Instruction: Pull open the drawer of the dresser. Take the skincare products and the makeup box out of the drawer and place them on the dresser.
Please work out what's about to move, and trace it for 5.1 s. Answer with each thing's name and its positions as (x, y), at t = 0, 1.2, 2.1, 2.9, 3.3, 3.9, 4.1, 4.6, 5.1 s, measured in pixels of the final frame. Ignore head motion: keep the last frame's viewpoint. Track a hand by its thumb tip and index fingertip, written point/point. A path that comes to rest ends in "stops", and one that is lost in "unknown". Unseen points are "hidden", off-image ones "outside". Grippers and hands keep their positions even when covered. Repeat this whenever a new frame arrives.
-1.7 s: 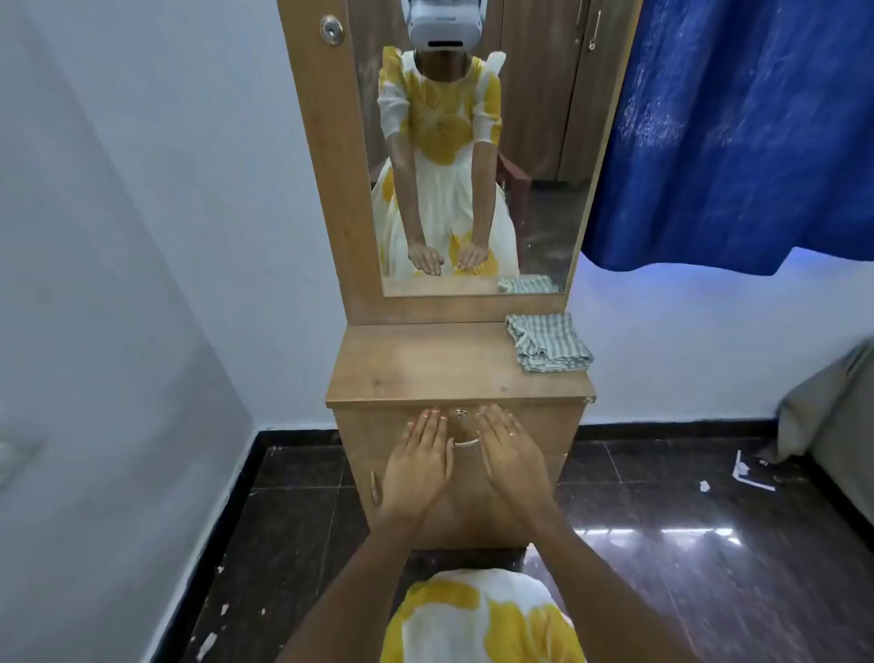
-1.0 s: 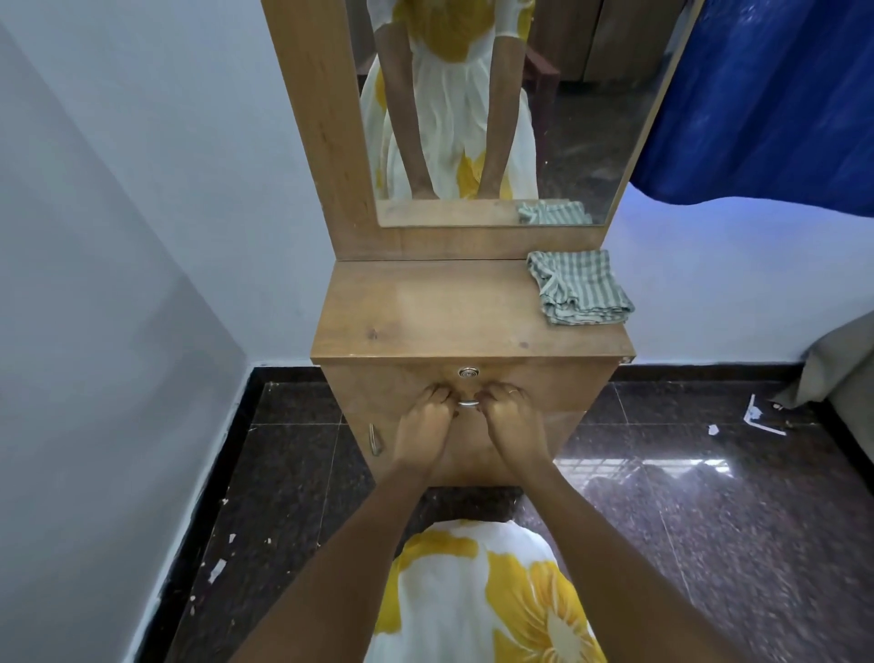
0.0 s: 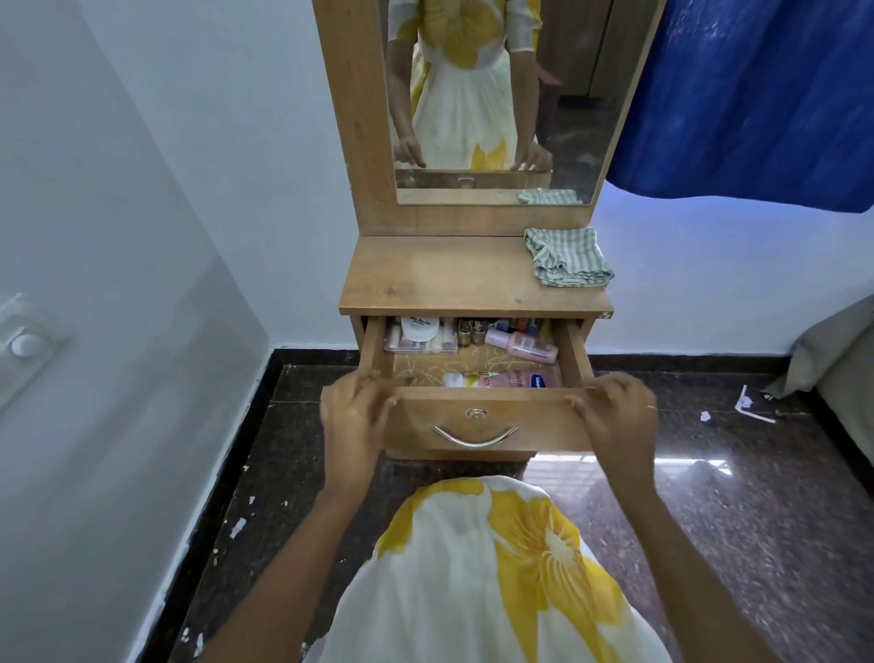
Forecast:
wooden drawer with metal handle: (474, 376) (479, 418) (476, 426) stops
pink Vaseline lotion tube: (500, 380) (500, 380) (500, 380) (509, 454) (508, 451) (484, 382) (460, 315) (421, 236) (425, 238)
small pink bottle with white cap: (523, 344) (523, 344) (523, 344) (523, 400) (523, 401) (520, 333) (505, 276) (466, 223) (466, 230)
left hand: (392, 400)/(388, 388) (350, 510)/(357, 482) (358, 497)/(356, 472) (458, 473)/(470, 438) (461, 466)/(466, 441) (426, 400)/(432, 365) (401, 336)/(402, 304) (382, 245)/(378, 224) (381, 233)/(378, 215)
right hand: (577, 397)/(590, 392) (618, 510)/(627, 492) (623, 512)/(629, 486) (527, 413)/(524, 387) (523, 412)/(529, 385) (529, 353)/(526, 314) (512, 296)/(510, 259) (472, 235)/(466, 213) (482, 240)/(473, 225)

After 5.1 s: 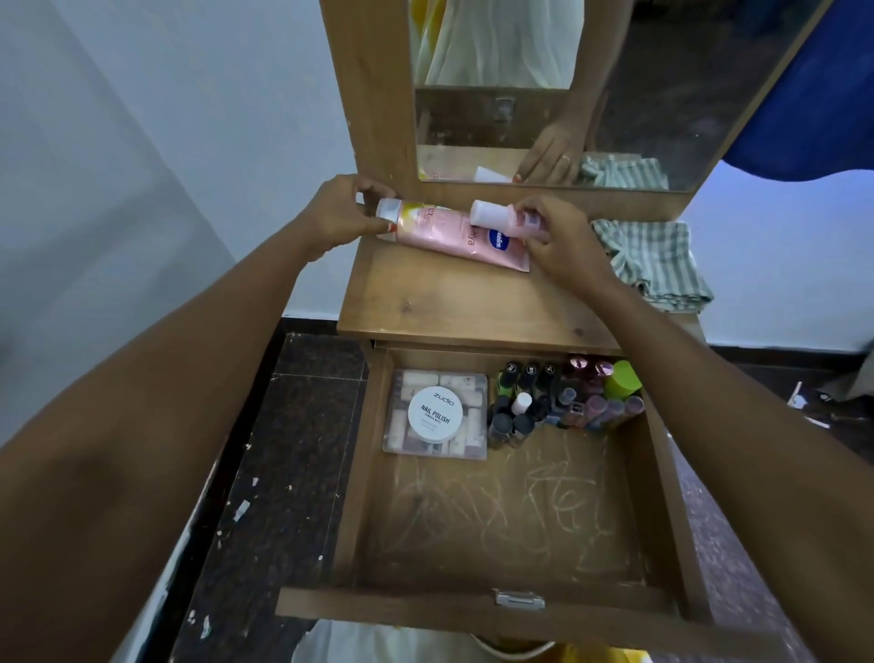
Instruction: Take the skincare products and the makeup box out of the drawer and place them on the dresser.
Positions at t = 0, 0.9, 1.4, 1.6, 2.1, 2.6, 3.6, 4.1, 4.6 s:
small pink bottle with white cap: (511, 221) (519, 227) (533, 230) stops
clear makeup box with round white jar: (436, 414) (436, 414) (436, 414) (436, 414) (439, 414) (437, 439) (434, 464) (445, 483) (453, 491)
left hand: (395, 222)/(392, 194) (396, 233)/(391, 202) (418, 399)/(419, 390) (413, 448)/(411, 438) (393, 464)/(403, 450) (399, 473)/(405, 457) (403, 416)/(407, 410) (408, 424)/(415, 416) (395, 463)/(396, 449)
right hand: (532, 237)/(519, 213) (547, 245)/(539, 216) (487, 391)/(481, 389) (496, 456)/(490, 464) (479, 455)/(483, 463) (472, 477)/(490, 474) (474, 508)/(483, 499) (493, 512)/(502, 509) (496, 522)/(509, 505)

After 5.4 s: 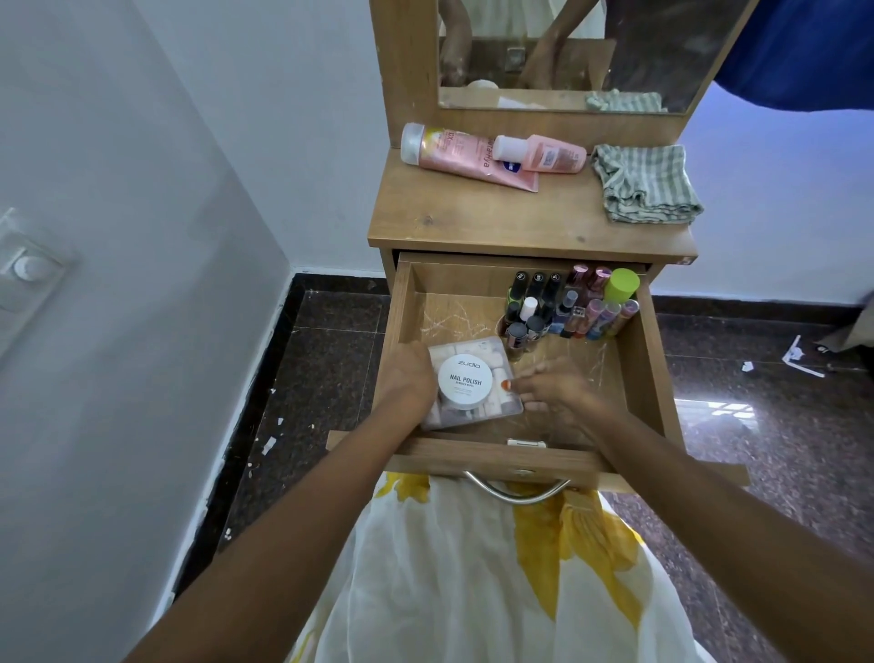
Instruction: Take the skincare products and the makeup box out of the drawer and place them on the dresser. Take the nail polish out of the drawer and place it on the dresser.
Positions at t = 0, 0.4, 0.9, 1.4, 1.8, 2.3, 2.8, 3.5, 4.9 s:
clear makeup box with round white jar: (468, 383) (468, 371) (467, 337) (454, 247) (428, 208) (422, 200) (420, 198) stops
gold nail polish with dark cap: (515, 340) (515, 340) (515, 340) (515, 340) (515, 340) (515, 340) (515, 340) (515, 340) (522, 279)
rose nail polish with dark cap: (533, 334) (533, 334) (533, 334) (533, 334) (533, 334) (533, 334) (533, 334) (533, 334) (554, 287)
left hand: (414, 363)/(414, 358) (420, 355)/(408, 346) (416, 322)/(404, 321) (412, 233)/(392, 234) (397, 191)/(373, 195) (385, 182)/(374, 193) (384, 185)/(381, 200) (483, 266)/(492, 259) (520, 271)/(522, 246)
right hand: (505, 385)/(514, 384) (509, 378)/(514, 378) (515, 350)/(520, 350) (502, 263)/(510, 264) (464, 221)/(480, 221) (458, 209)/(478, 209) (458, 208)/(477, 210) (567, 287)/(556, 286) (553, 277)/(548, 260)

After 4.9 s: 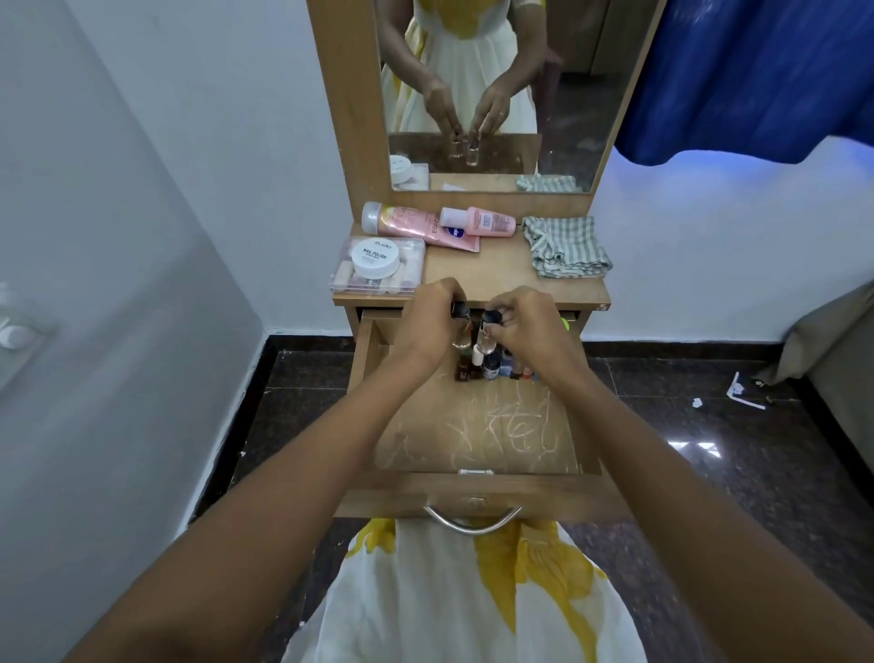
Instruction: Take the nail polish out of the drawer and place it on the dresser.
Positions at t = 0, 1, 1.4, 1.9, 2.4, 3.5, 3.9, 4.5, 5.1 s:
gold nail polish with dark cap: (462, 327) (433, 236) (431, 224) (438, 231) stops
rose nail polish with dark cap: (489, 332) (455, 239) (448, 231) (454, 237) stops
dark red nail polish with black cap: (463, 368) (463, 368) (463, 368) (463, 368) (463, 368) (454, 345) (461, 288) (470, 240) (471, 235)
dark nail polish with white cap: (477, 361) (477, 361) (477, 361) (477, 361) (477, 361) (482, 351) (490, 300) (492, 241) (488, 241)
left hand: (461, 320)/(462, 300) (431, 234)/(436, 225) (425, 229)/(436, 224) (426, 230)/(435, 213) (454, 336)/(463, 336) (451, 340)/(456, 333) (463, 276)/(463, 264) (469, 232)/(472, 223) (475, 221)/(473, 212)
right hand: (490, 324)/(485, 311) (458, 232)/(456, 225) (452, 230)/(448, 223) (470, 232)/(466, 218) (486, 329)/(475, 325) (487, 338)/(480, 323) (496, 279)/(496, 262) (499, 220)/(497, 208) (493, 222)/(486, 216)

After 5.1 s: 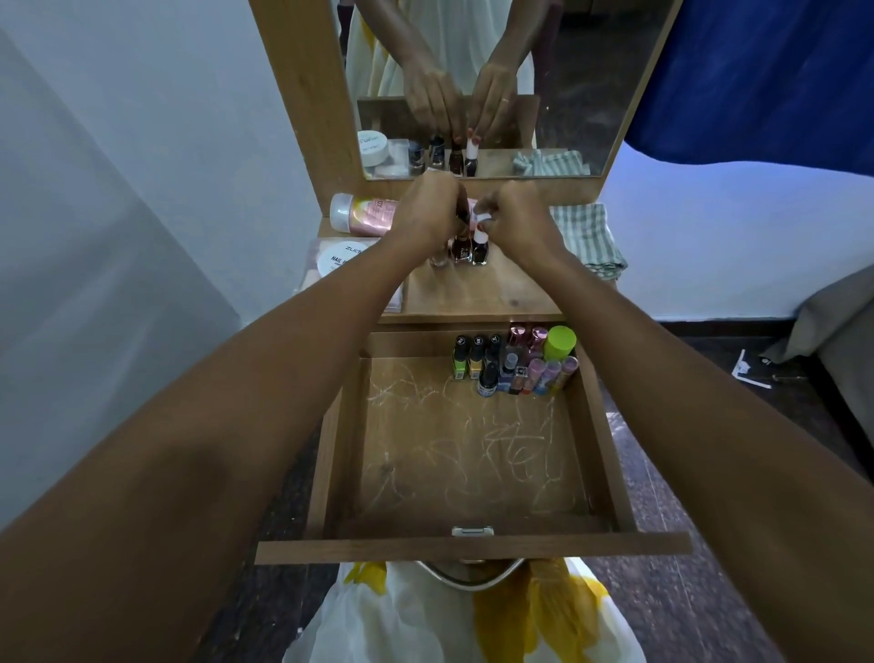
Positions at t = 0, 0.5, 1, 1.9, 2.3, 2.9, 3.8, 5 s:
black-capped nail polish with pale blue label: (488, 380) (488, 380) (488, 380) (488, 379) (487, 381) (485, 339) (504, 239) (502, 248)
slim blue spray bottle: (508, 372) (508, 372) (508, 372) (507, 374) (505, 374) (514, 341) (523, 245) (523, 236)
left hand: (465, 218)/(462, 207) (453, 222)/(456, 212) (448, 221)/(457, 202) (480, 364)/(489, 357) (475, 370)/(489, 364) (484, 323)/(488, 305) (500, 209)/(507, 201) (506, 210)/(514, 206)
right hand: (487, 220)/(479, 210) (488, 217)/(477, 211) (495, 214)/(491, 197) (519, 356)/(502, 343) (524, 364)/(504, 349) (524, 326)/(511, 314) (540, 213)/(526, 207) (544, 216)/(542, 196)

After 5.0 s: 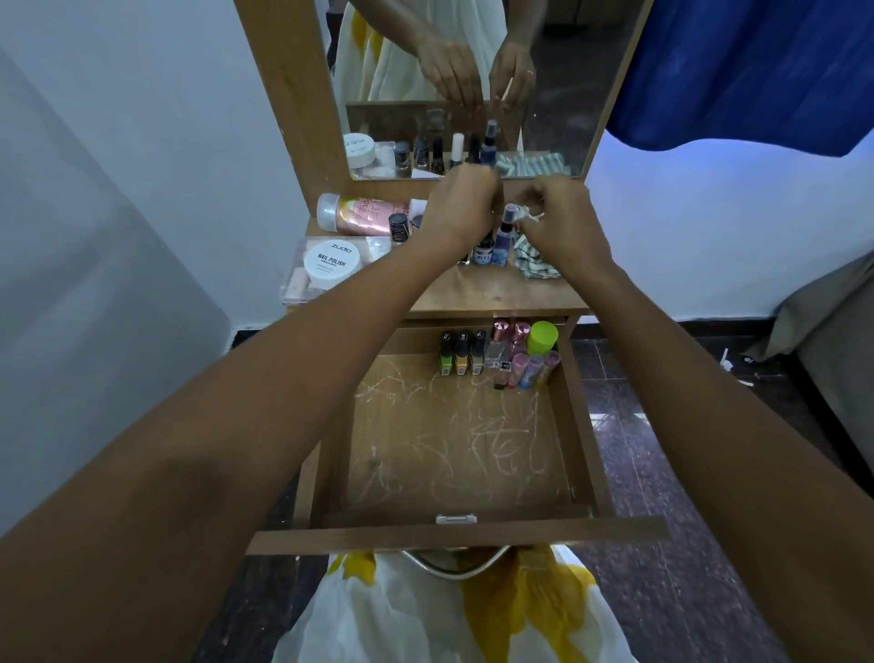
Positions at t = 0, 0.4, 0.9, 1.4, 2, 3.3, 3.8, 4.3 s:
small lip gloss tube with black cap: (503, 375) (503, 375) (503, 375) (502, 375) (497, 371) (407, 257) (398, 256) (395, 257)
pink lip gloss tube with coral cap: (518, 369) (518, 369) (518, 369) (516, 372) (516, 369) (428, 254) stops
left hand: (487, 209)/(495, 205) (491, 305)/(499, 302) (488, 364)/(491, 362) (491, 364)/(495, 359) (484, 361)/(494, 357) (394, 245)/(401, 234) (388, 241)/(390, 228) (388, 236)/(385, 224)
right hand: (524, 214)/(522, 194) (528, 312)/(517, 309) (525, 364)/(508, 343) (524, 361)/(514, 351) (535, 357)/(527, 344) (445, 229)/(432, 231) (439, 232)/(420, 227) (434, 231)/(421, 214)

